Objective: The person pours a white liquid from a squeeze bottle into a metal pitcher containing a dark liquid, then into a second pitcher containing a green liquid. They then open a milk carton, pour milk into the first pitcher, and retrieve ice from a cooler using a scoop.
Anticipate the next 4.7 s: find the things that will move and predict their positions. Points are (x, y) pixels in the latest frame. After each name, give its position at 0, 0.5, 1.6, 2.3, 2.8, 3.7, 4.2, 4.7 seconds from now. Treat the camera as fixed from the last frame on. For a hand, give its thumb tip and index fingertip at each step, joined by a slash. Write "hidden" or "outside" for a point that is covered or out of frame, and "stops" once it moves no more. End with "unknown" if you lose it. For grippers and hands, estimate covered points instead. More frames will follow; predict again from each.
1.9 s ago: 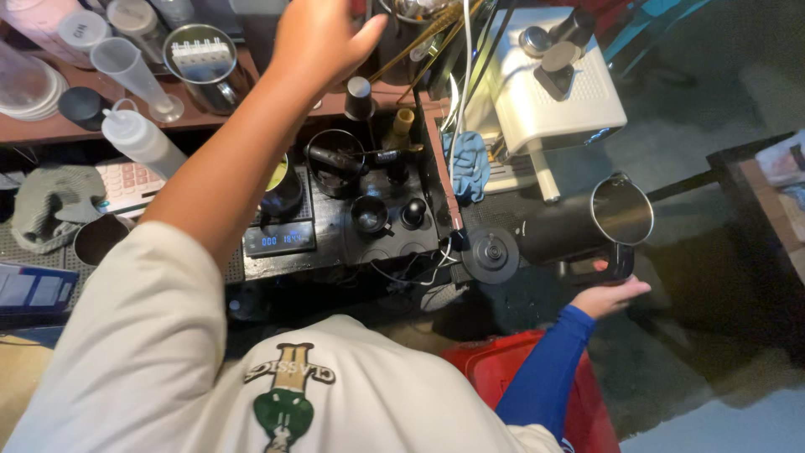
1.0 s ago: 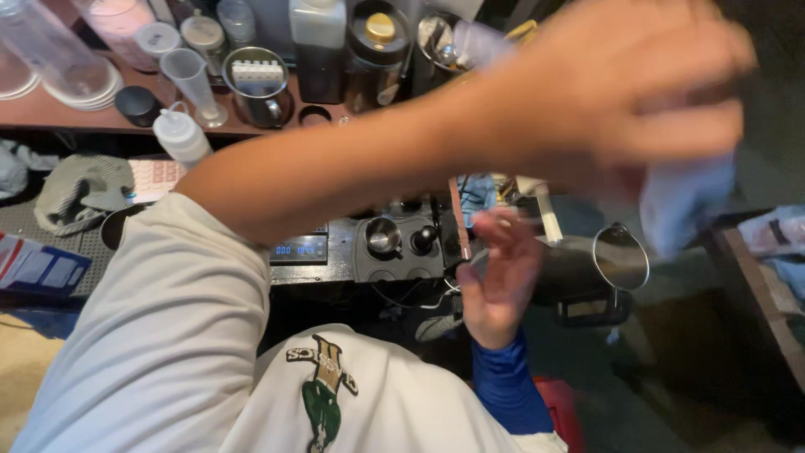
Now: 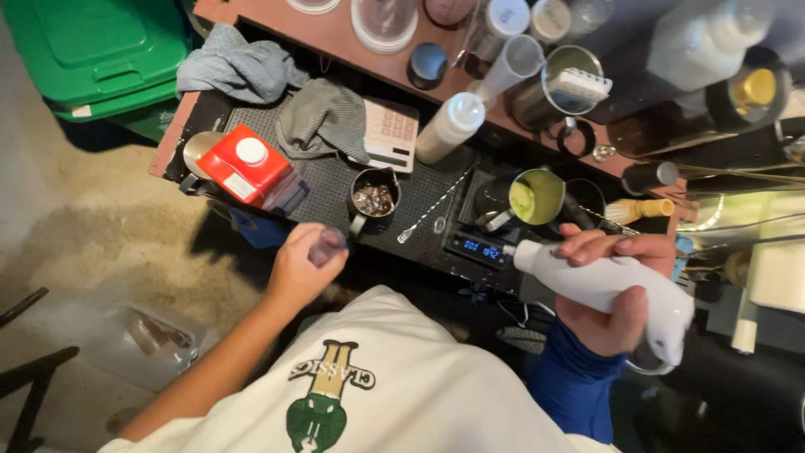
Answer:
white handheld electric frother: (601, 284) (503, 233) (491, 222) (513, 224) (529, 242) (527, 244) (544, 245) (540, 246)
clear plastic tube cover for the frother: (327, 247) (313, 238) (388, 222) (393, 228) (407, 232) (412, 235) (414, 234) (420, 231)
black metal pitcher of dark liquid: (375, 198) (375, 198) (424, 199) (432, 206) (445, 196) (447, 208) (454, 196) (460, 194)
left hand: (357, 257)/(346, 244) (340, 242)/(329, 232) (406, 234)/(398, 225) (408, 240)/(400, 229) (422, 236)/(409, 223) (426, 245)/(417, 231) (429, 235)/(416, 221) (436, 232)/(423, 219)
right hand: (627, 293)/(618, 256) (504, 235)/(520, 202) (450, 196)/(470, 191) (469, 198)/(488, 194) (503, 212)/(516, 210) (485, 220)/(503, 216) (517, 214)/(532, 212) (510, 216)/(528, 211)

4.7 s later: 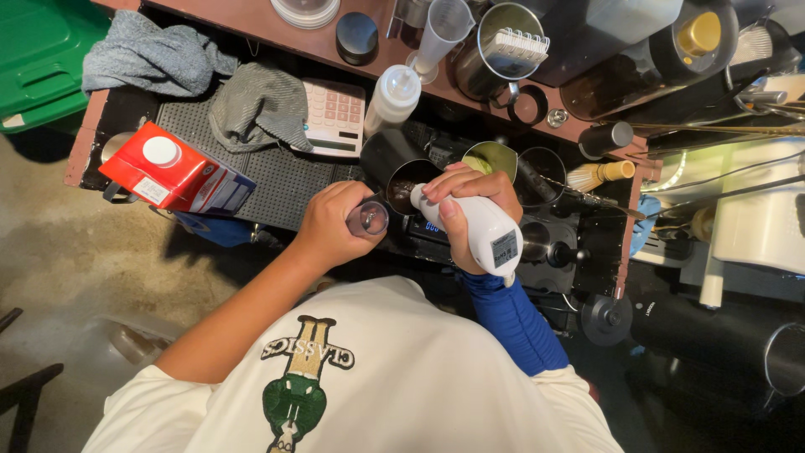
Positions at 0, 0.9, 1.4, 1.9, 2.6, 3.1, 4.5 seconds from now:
white handheld electric frother: (478, 228) (468, 206) (480, 206) (461, 211) (489, 224) (480, 232) (349, 195)
clear plastic tube cover for the frother: (367, 220) (360, 208) (364, 207) (368, 208) (367, 224) (368, 229) (274, 226)
black metal pitcher of dark liquid: (405, 177) (402, 194) (405, 190) (408, 198) (407, 183) (405, 187) (302, 194)
left hand: (385, 220)/(368, 207) (377, 224)/(372, 212) (381, 221)/(373, 211) (384, 226)/(380, 212) (384, 226)/(370, 211) (384, 229)/(369, 214) (292, 231)/(282, 225)
right hand: (444, 199)/(463, 192) (420, 186)/(440, 180) (434, 181)/(453, 179) (412, 190)/(432, 185) (446, 195)/(464, 191) (435, 202)/(453, 197) (302, 184)/(314, 176)

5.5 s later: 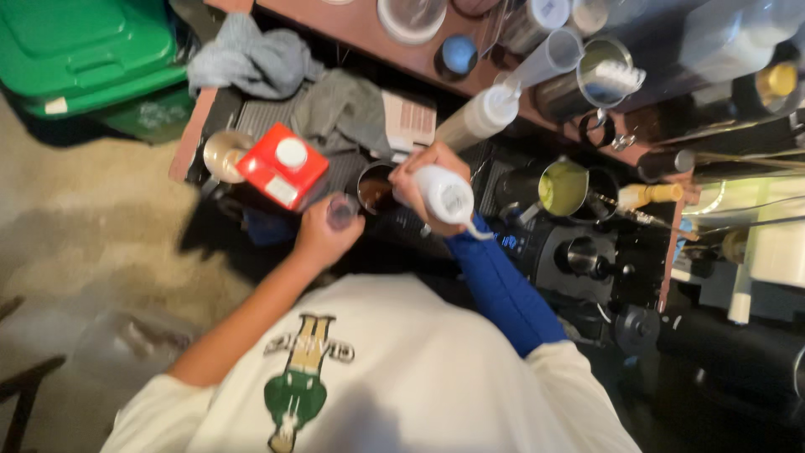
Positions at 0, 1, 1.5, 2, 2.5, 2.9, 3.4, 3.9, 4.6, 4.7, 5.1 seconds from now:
white handheld electric frother: (440, 193) (430, 167) (415, 173) (425, 175) (438, 158) (724, 228) (619, 189) (643, 185) (644, 186) (643, 186) (628, 186)
clear plastic tube cover for the frother: (340, 213) (346, 244) (339, 251) (334, 250) (330, 252) (420, 253) (499, 224) (499, 214) stops
left hand: (362, 216)/(350, 206) (366, 248)/(343, 197) (358, 249)/(338, 237) (355, 249)/(332, 243) (357, 260)/(328, 243) (435, 269)/(418, 249) (517, 240)/(508, 225) (515, 229)/(507, 218) (522, 231)/(515, 215) (523, 233)/(518, 217) (521, 229)/(504, 226)
right hand: (399, 174)/(414, 169) (387, 155)/(401, 148) (374, 160)/(389, 153) (381, 163)/(396, 155) (393, 143)/(409, 136) (727, 202)/(746, 169) (595, 161)/(604, 163) (613, 162)/(621, 162) (613, 161)/(620, 162) (611, 161)/(619, 162) (595, 161)/(609, 161)

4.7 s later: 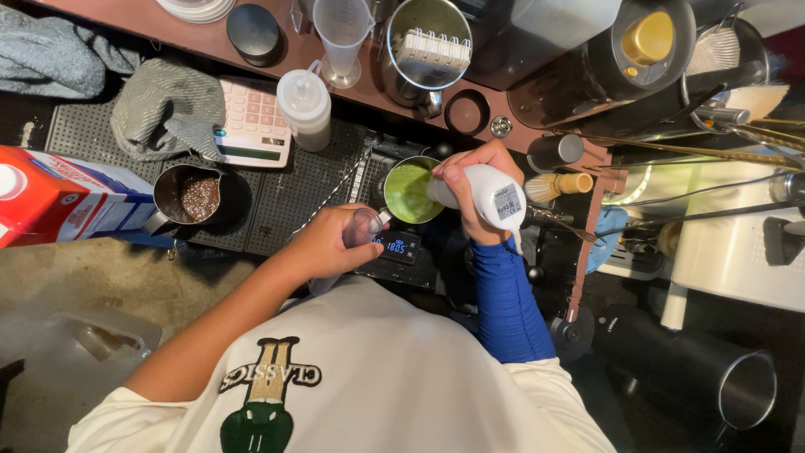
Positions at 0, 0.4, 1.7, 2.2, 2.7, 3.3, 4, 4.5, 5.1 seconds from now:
white handheld electric frother: (488, 195) (472, 196) (477, 263) (496, 255) (500, 242) (497, 242) (490, 240) (483, 231) (469, 215)
clear plastic tube cover for the frother: (360, 229) (367, 224) (333, 242) (356, 236) (365, 229) (365, 228) (358, 228) (349, 217) (343, 188)
steel pitcher of green matcha: (413, 191) (412, 190) (395, 207) (417, 201) (426, 194) (425, 193) (417, 193) (415, 200) (409, 194)
left hand: (377, 251)/(377, 231) (388, 243)/(370, 241) (354, 242)/(338, 233) (376, 236)/(362, 225) (385, 230)/(371, 219) (383, 228)/(369, 218) (377, 227)/(361, 217) (372, 227)/(357, 216) (363, 208)/(353, 206)
right hand: (447, 166)/(461, 167) (429, 166)/(448, 166) (448, 241)/(465, 229) (473, 231)/(485, 221) (475, 220)/(486, 211) (469, 215)/(482, 210) (458, 212)/(476, 209) (448, 197)/(466, 193) (429, 182)/(444, 181)

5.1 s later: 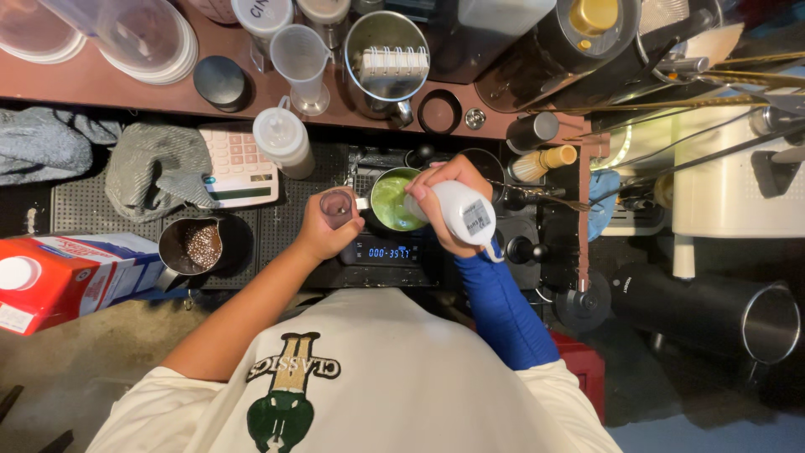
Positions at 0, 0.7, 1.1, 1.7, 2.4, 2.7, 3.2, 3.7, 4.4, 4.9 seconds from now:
white handheld electric frother: (459, 210) (466, 209) (463, 207) (449, 200) (451, 198) (469, 199) (467, 200) (452, 199) (465, 199) (449, 190)
clear plastic tube cover for the frother: (336, 208) (321, 206) (312, 210) (305, 218) (301, 220) (303, 220) (306, 219) (303, 222) (304, 225) (304, 231)
left hand: (359, 223)/(349, 222) (343, 225)/(321, 218) (332, 230)/(308, 224) (325, 237)/(301, 230) (321, 239)/(299, 232) (322, 237)/(300, 232) (326, 237)/(303, 231) (323, 240)/(300, 236) (327, 242)/(304, 240) (326, 245)/(306, 241)

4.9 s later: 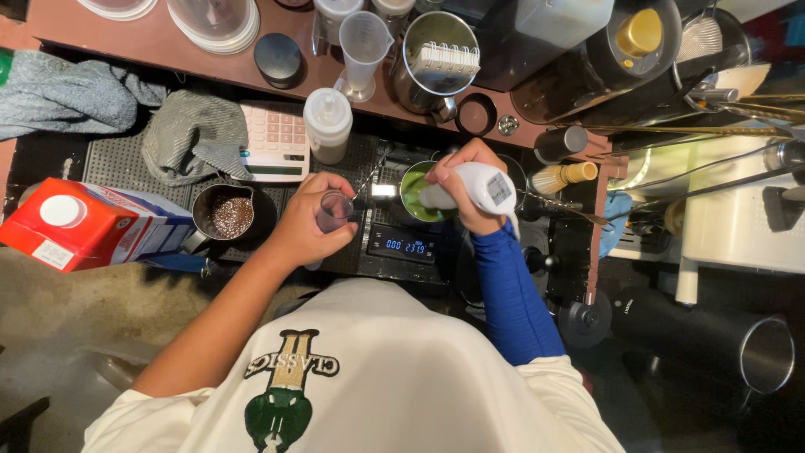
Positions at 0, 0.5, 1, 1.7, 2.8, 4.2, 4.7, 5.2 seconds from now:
white handheld electric frother: (481, 187) (480, 187) (489, 193) (506, 205) (686, 336) outside (784, 86) hidden
clear plastic tube cover for the frother: (333, 211) (331, 211) (337, 215) (350, 197) (437, 215) (711, 62) (722, 88) hidden
steel pitcher of green matcha: (426, 193) (426, 193) (426, 193) (426, 193) (426, 193) (431, 196) (390, 215) (61, 312)
left hand: (352, 228)/(334, 221) (350, 229)/(328, 226) (356, 233)/(334, 229) (367, 213)/(349, 179) (436, 231)/(437, 190) (396, 198)/(387, 180) (353, 226)/(343, 216) (37, 369)/(24, 358)
right hand: (440, 171)/(452, 168) (437, 166)/(451, 163) (447, 171)/(461, 169) (462, 171)/(477, 166) (741, 329)/(738, 265) (794, 23)/outside (643, 131)/(679, 115) (226, 282)/(217, 270)

